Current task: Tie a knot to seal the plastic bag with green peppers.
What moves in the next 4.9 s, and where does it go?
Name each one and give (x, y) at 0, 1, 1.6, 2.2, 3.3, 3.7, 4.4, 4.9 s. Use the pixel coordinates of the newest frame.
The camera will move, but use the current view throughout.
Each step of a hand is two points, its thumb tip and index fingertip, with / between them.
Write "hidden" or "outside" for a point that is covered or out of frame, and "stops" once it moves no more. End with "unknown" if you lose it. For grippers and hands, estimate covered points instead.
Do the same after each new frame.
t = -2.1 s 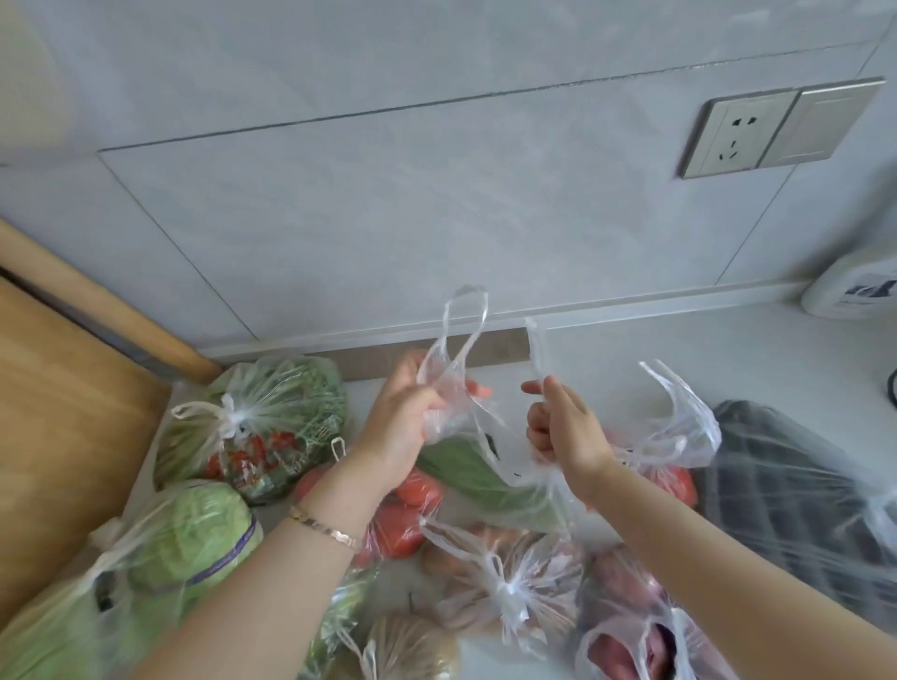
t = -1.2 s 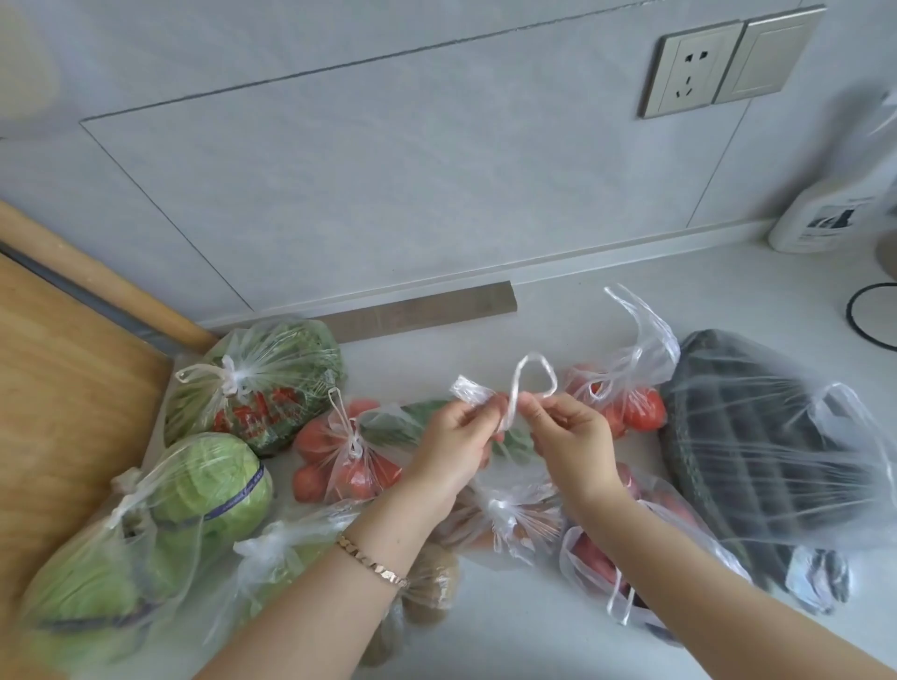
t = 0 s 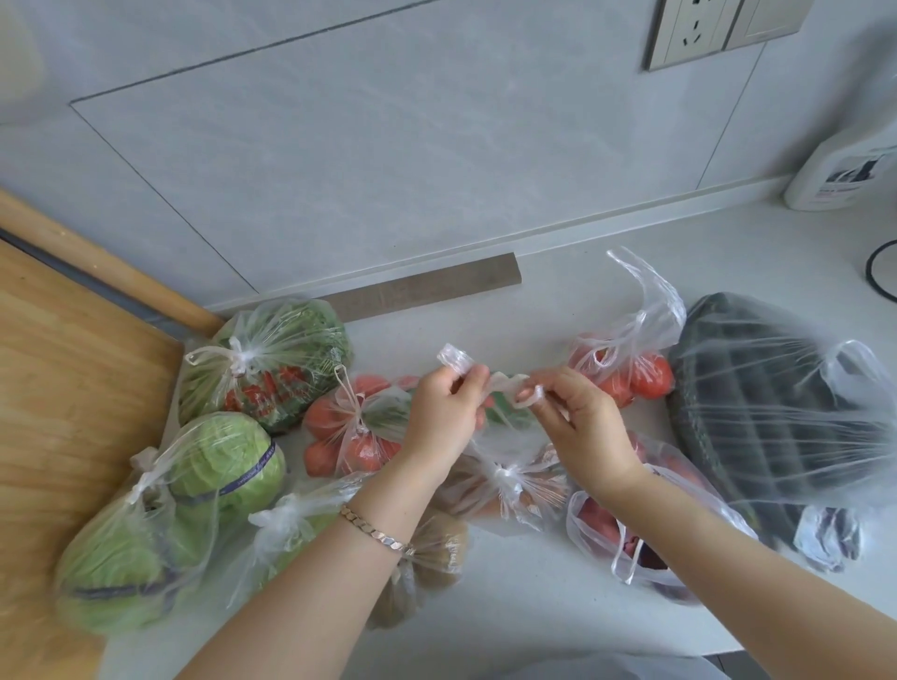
plastic bag of green peppers: (493, 412) (516, 429) (505, 433) (481, 462) (505, 452) (519, 419) (505, 443) (517, 442)
left hand: (479, 362)/(491, 388) (502, 371)/(519, 395) (430, 347)/(447, 368) (502, 359)/(505, 379) (512, 413)/(518, 422) (519, 421)/(511, 429) (502, 420)/(509, 447) (510, 415)/(516, 400)
right hand: (520, 389)/(509, 398) (523, 331)/(519, 332) (508, 370)/(506, 400) (487, 417)/(497, 446) (515, 417)/(505, 402) (521, 423)/(513, 430) (515, 443)/(517, 439) (543, 431)/(537, 423)

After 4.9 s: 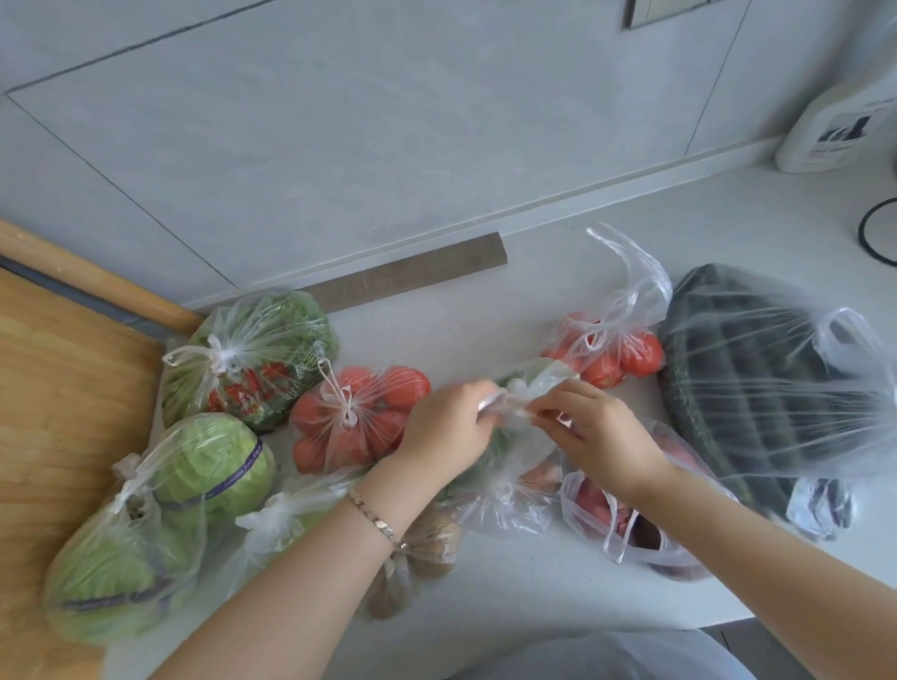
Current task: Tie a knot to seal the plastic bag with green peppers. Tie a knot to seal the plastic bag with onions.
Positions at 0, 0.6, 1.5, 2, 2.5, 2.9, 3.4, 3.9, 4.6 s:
plastic bag of green peppers: (507, 428) (475, 330) (463, 331) stops
plastic bag of red onions: (631, 512) (631, 512) (696, 511) (728, 522) (747, 531) (762, 546) (733, 537) (721, 537) (680, 515)
left hand: (497, 403)/(503, 387) (450, 336)/(463, 296) (627, 474)/(604, 480) (685, 434)/(711, 469) (661, 428)/(677, 416) (688, 459)/(678, 440) (676, 459)/(671, 480) (651, 440)/(650, 455) (544, 452)/(538, 464)
right hand: (531, 417)/(525, 409) (593, 416)/(580, 411) (744, 431)/(728, 445) (793, 436)/(806, 439) (679, 409)/(681, 421) (676, 458)/(653, 463) (682, 420)/(683, 450) (679, 490)/(663, 463) (754, 522)/(814, 563)

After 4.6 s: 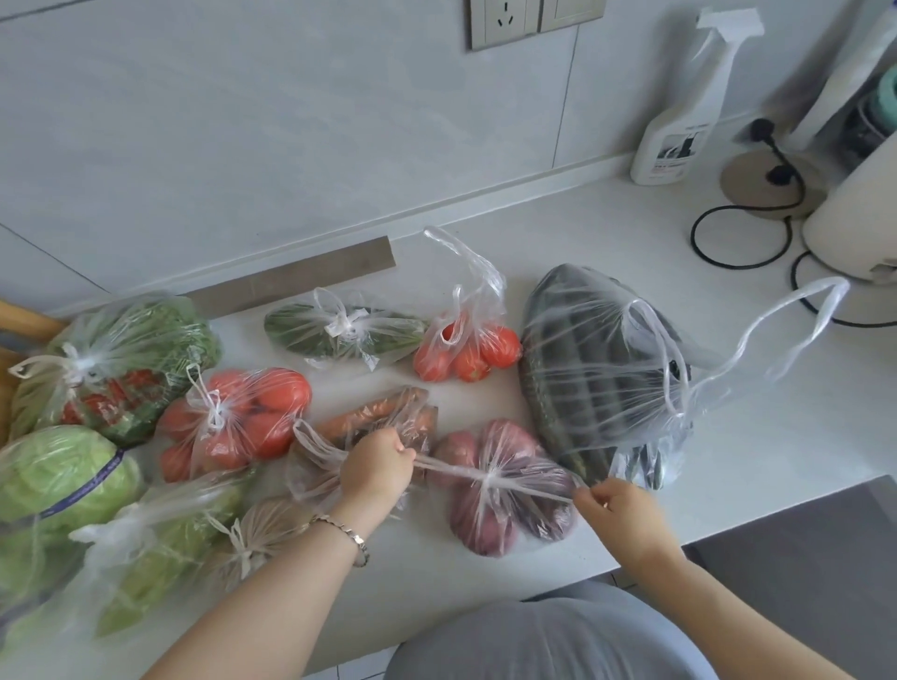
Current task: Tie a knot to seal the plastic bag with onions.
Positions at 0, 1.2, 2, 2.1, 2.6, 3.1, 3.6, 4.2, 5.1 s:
left hand: (408, 442)/(401, 454) (459, 411)/(460, 424) (504, 406)/(505, 411) (501, 432)/(500, 430) (495, 456)/(496, 454) (493, 454)/(493, 457) (493, 466)/(492, 465) (487, 459)/(484, 460) (490, 462)/(486, 470)
right hand: (579, 490)/(613, 520) (500, 459)/(498, 477) (483, 452)/(511, 475) (486, 450)/(493, 469) (500, 445)/(493, 465) (489, 465)/(516, 438) (492, 477)/(482, 475) (490, 468)/(487, 462) (492, 468)/(510, 474)

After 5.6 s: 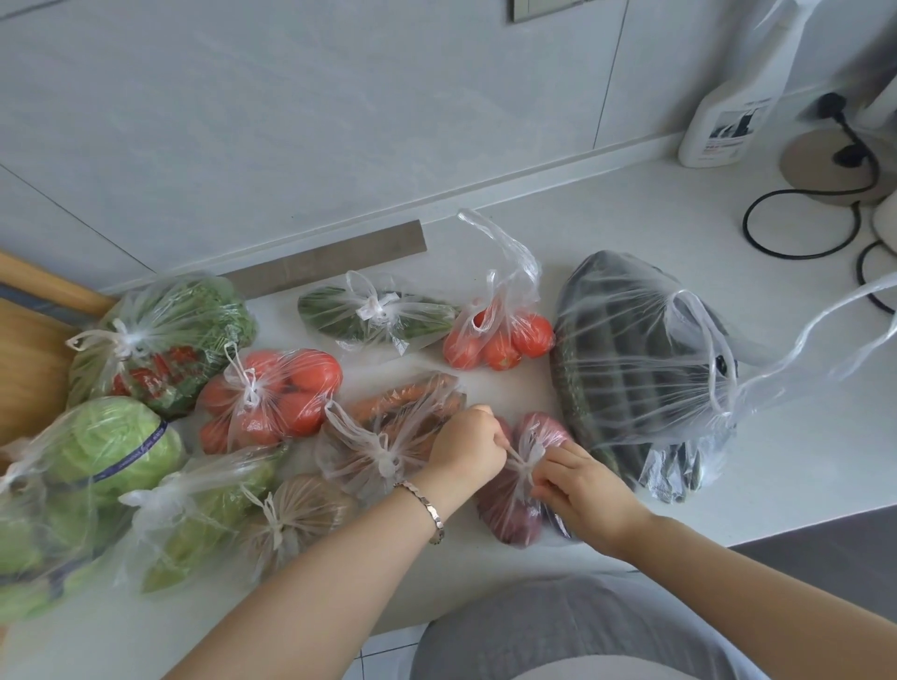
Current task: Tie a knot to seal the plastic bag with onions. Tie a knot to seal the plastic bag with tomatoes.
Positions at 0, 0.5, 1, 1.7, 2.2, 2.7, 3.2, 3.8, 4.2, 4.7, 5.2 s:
small plastic bag of tomatoes: (498, 332) (498, 332) (473, 322) (496, 339) (497, 353) (503, 348) (488, 340) (483, 321) (486, 341) (489, 319) (473, 342)
left hand: (495, 434)/(497, 450) (481, 310)/(457, 282) (371, 281)/(371, 288) (471, 298)/(488, 274) (502, 322)/(478, 292) (503, 317)/(485, 344) (475, 291)/(454, 300) (462, 277)/(461, 283) (389, 332)/(373, 341) (483, 288)/(493, 280) (473, 285)/(479, 277)
right hand: (531, 484)/(542, 492) (507, 267)/(529, 232) (584, 228)/(564, 263) (538, 276)/(523, 277) (502, 321)/(479, 319) (525, 286)/(514, 307) (500, 315)/(481, 310) (499, 269)/(509, 287) (546, 325)/(568, 341) (482, 258)/(475, 255) (474, 308)/(467, 313)

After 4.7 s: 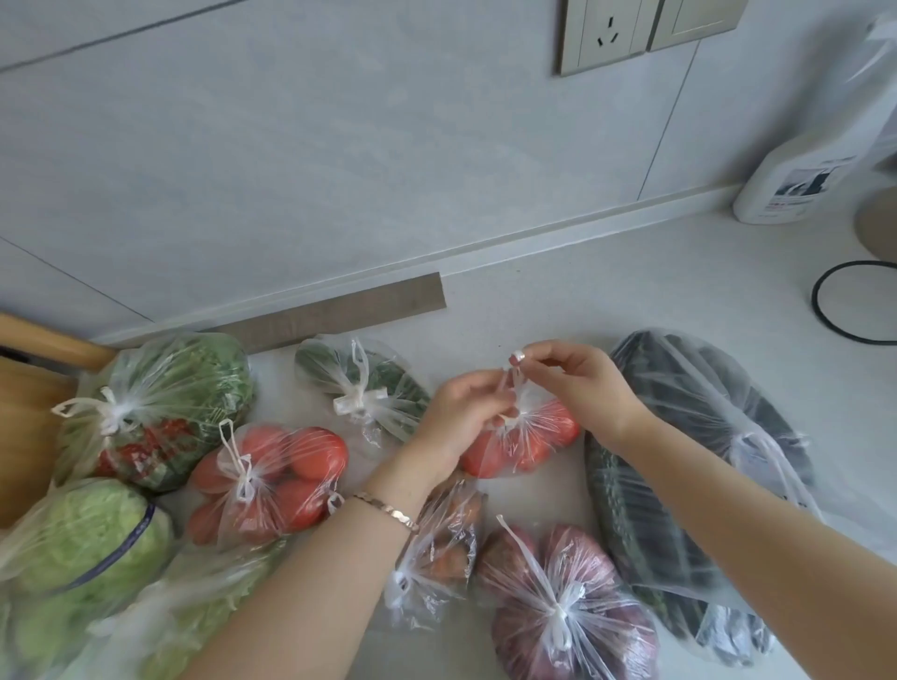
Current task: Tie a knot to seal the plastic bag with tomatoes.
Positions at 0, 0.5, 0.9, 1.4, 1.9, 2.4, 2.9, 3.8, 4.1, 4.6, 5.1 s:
small plastic bag of tomatoes: (521, 432) (499, 445) (502, 446) (508, 442) (505, 445) (500, 446) (508, 448) (506, 448) (516, 446) (512, 446) (507, 449)
left hand: (516, 393)/(527, 385) (502, 382)/(511, 376) (529, 359)/(533, 353) (499, 392)/(491, 394) (501, 407)/(502, 409) (510, 407)/(505, 430) (511, 412)/(516, 421) (499, 410)/(503, 417) (508, 421)/(498, 401) (503, 417)/(502, 421) (495, 411)/(497, 420)
right hand: (516, 361)/(509, 362) (502, 404)/(493, 406) (501, 421)/(513, 442) (505, 401)/(502, 419) (498, 398)/(503, 393) (511, 431)/(494, 407) (516, 422)/(499, 395) (512, 413)/(493, 399) (511, 417)/(495, 411) (512, 408)/(504, 396) (507, 421)/(501, 410)

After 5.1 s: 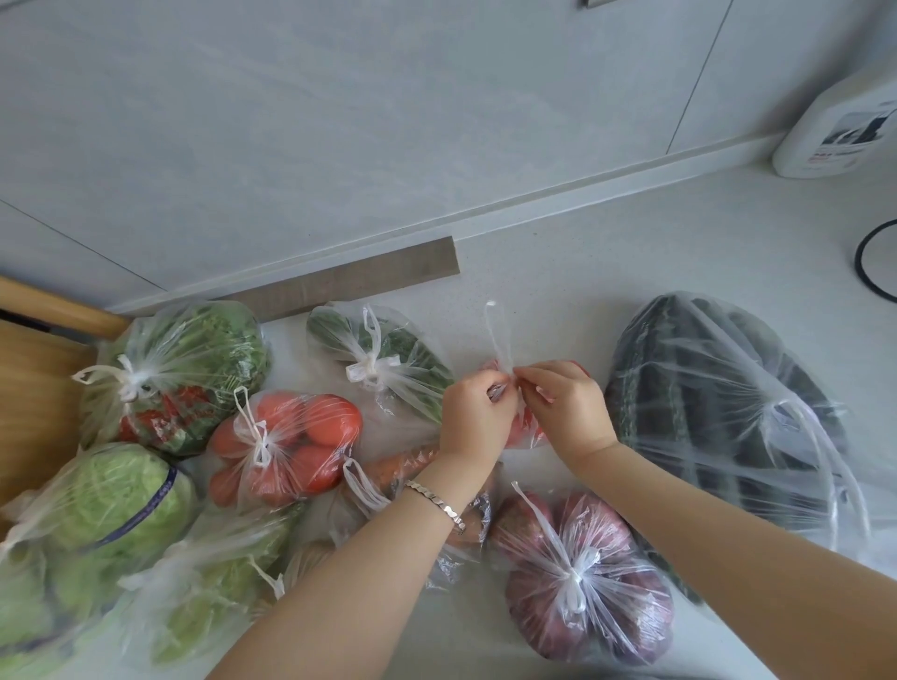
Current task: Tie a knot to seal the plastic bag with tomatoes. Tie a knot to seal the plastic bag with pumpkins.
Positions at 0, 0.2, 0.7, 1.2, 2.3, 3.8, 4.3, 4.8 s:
large plastic bag of dark green pumpkins: (726, 433) (726, 433) (726, 433) (726, 433) (725, 457) (833, 496) (854, 497) (848, 500)
left hand: (510, 378)/(512, 387) (510, 381)/(517, 382) (505, 384)/(516, 381) (520, 390)/(520, 390) (756, 548)/(797, 451) (861, 321)/outside (893, 363)/(843, 347) outside
right hand: (522, 388)/(517, 377) (519, 388)/(511, 378) (521, 400)/(530, 418) (522, 394)/(512, 391) (869, 523)/outside outside outside/(893, 407) outside

